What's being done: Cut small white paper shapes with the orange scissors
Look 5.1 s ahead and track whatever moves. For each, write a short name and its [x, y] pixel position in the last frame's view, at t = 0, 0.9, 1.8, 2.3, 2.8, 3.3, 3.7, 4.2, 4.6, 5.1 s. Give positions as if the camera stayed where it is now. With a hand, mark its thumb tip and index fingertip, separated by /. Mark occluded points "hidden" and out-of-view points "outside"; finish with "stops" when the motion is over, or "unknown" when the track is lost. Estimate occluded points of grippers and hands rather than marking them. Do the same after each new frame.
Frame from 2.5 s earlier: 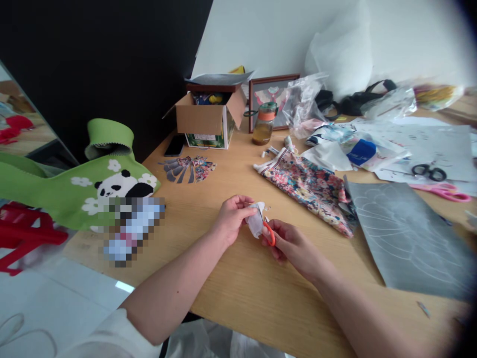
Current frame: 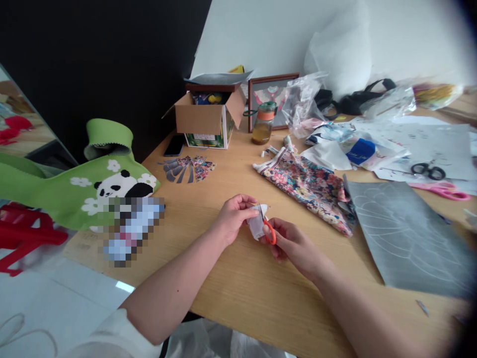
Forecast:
orange-handled scissors: [268, 227] [268, 227] [267, 227] [288, 212] [277, 211] [287, 203] [291, 204] [280, 209] [275, 206] [263, 220]
small white paper piece: [256, 221] [256, 221] [255, 221] [247, 218] [255, 232] [261, 223] [261, 218] [263, 216] [257, 207] [244, 196]
left hand: [261, 213]/[255, 203] [261, 213]/[256, 203] [259, 212]/[254, 202] [255, 208]/[248, 198] [268, 227]/[267, 207] [267, 224]/[264, 204] [263, 223]/[261, 201] [267, 218]/[260, 201] [260, 208]/[251, 197] [249, 196]/[237, 188]
right hand: [263, 228]/[264, 238] [263, 226]/[264, 237] [263, 227]/[265, 238] [284, 210]/[280, 220] [275, 215]/[271, 219] [286, 205]/[279, 207] [291, 207]/[284, 207] [277, 213]/[272, 214] [272, 209]/[268, 209] [259, 222]/[261, 231]

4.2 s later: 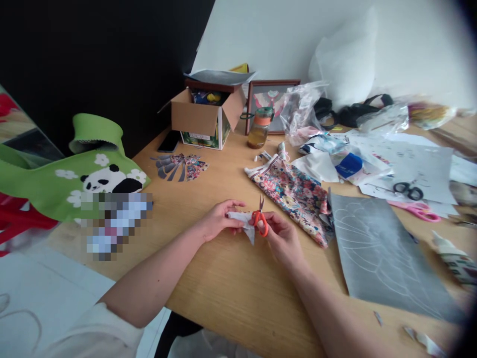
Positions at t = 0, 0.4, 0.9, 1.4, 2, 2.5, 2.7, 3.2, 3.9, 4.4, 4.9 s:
orange-handled scissors: [260, 218] [256, 215] [244, 227] [242, 230] [243, 227] stops
small white paper piece: [244, 223] [240, 213] [229, 201] stops
left hand: [248, 224]/[246, 207] [243, 215]/[237, 202] [233, 202]/[224, 192] [234, 205]/[227, 193] [239, 211]/[230, 196] stops
right hand: [256, 222]/[253, 221] [252, 218]/[250, 216] [239, 229]/[241, 236] [236, 233]/[241, 240] [238, 227]/[241, 236] stops

